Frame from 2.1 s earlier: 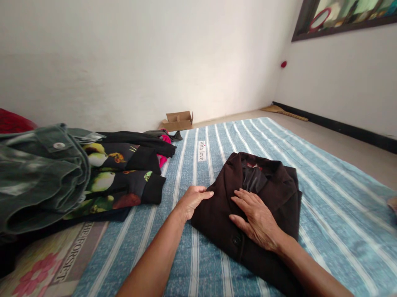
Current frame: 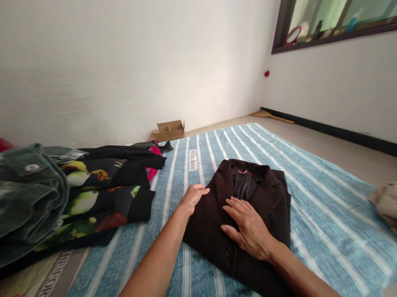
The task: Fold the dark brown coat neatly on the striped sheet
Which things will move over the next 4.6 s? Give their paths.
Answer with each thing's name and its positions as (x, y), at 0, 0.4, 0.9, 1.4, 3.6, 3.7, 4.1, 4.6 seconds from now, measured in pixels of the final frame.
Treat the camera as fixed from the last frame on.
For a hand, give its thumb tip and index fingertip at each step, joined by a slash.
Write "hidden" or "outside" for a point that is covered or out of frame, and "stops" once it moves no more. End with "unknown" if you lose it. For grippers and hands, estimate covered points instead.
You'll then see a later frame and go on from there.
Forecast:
left hand: (213, 190)/(207, 193) (213, 188)/(208, 194) (210, 196)/(200, 204) (215, 188)/(214, 192) (259, 202)/(251, 188) stops
right hand: (224, 228)/(222, 208) (223, 226)/(222, 207) (223, 226)/(222, 207) (276, 193)/(271, 189) (277, 183)/(278, 186) (277, 183)/(278, 186) (278, 180)/(275, 178) (278, 180)/(275, 173)

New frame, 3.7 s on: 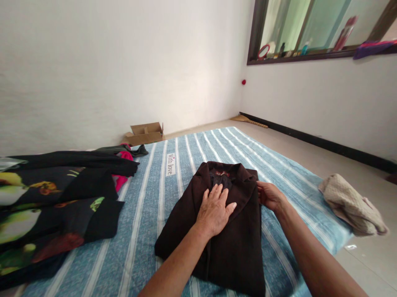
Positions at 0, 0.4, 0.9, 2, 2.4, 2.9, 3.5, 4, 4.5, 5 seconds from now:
right hand: (251, 184)/(252, 186) (251, 181)/(249, 180) (252, 180)/(249, 175) (252, 178)/(256, 179) (257, 188)/(260, 185) (257, 191)/(260, 186) (252, 204)/(256, 211) (253, 209)/(258, 222) (252, 223)/(258, 235) (249, 228)/(251, 236)

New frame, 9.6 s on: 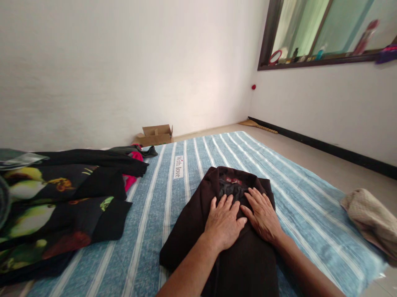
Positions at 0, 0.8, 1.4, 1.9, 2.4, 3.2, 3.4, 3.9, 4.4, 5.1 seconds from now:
left hand: (247, 217)/(240, 202) (247, 217)/(240, 202) (247, 218)/(240, 202) (247, 217)/(240, 202) (246, 217)/(240, 202) (246, 217)/(240, 203) (247, 217)/(240, 203) (246, 219)/(240, 201) (205, 186)/(201, 187) (209, 188)/(208, 188)
right hand: (243, 207)/(244, 195) (243, 207)/(244, 195) (246, 205)/(245, 196) (260, 184)/(260, 183) (261, 183)/(258, 185) (272, 191)/(272, 195) (256, 202)/(253, 195) (248, 210)/(249, 199) (273, 203)/(280, 199) (261, 204)/(264, 199)

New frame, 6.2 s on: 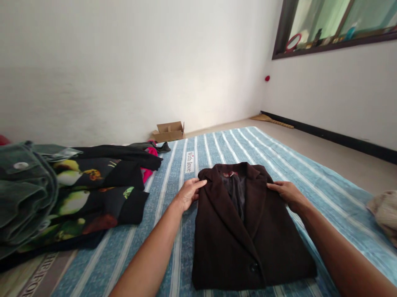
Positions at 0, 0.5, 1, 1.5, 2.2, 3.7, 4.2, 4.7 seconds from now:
dark brown coat: (245, 226) (244, 222) (246, 218) (244, 215) (244, 216) (238, 210) (241, 213) (240, 215)
left hand: (208, 182)/(207, 182) (209, 174)/(211, 169) (208, 171)/(210, 168) (206, 169)/(207, 165) (198, 174)/(199, 173) (208, 176)/(205, 165) (207, 176)/(204, 171) (207, 178)/(208, 175)
right hand: (265, 184)/(267, 187) (261, 175)/(260, 173) (262, 173)/(258, 168) (262, 171)/(258, 166) (254, 161)/(253, 160) (214, 175)/(221, 179) (214, 176)/(217, 176) (213, 179)/(215, 178)

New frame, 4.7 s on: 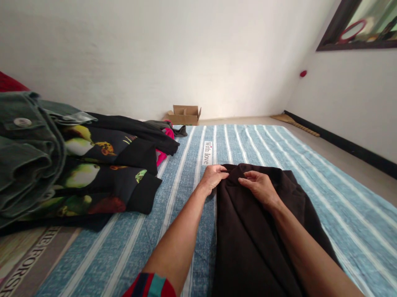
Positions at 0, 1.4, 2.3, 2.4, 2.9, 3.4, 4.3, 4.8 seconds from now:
dark brown coat: (268, 231) (268, 247) (267, 245) (267, 244) (267, 243) (268, 245) stops
left hand: (229, 175)/(230, 172) (236, 214)/(233, 214) (238, 225)/(238, 218) (238, 225)/(238, 219) (234, 224)/(232, 222) (237, 230)/(238, 228) (242, 253)/(242, 241) (244, 263)/(245, 244)

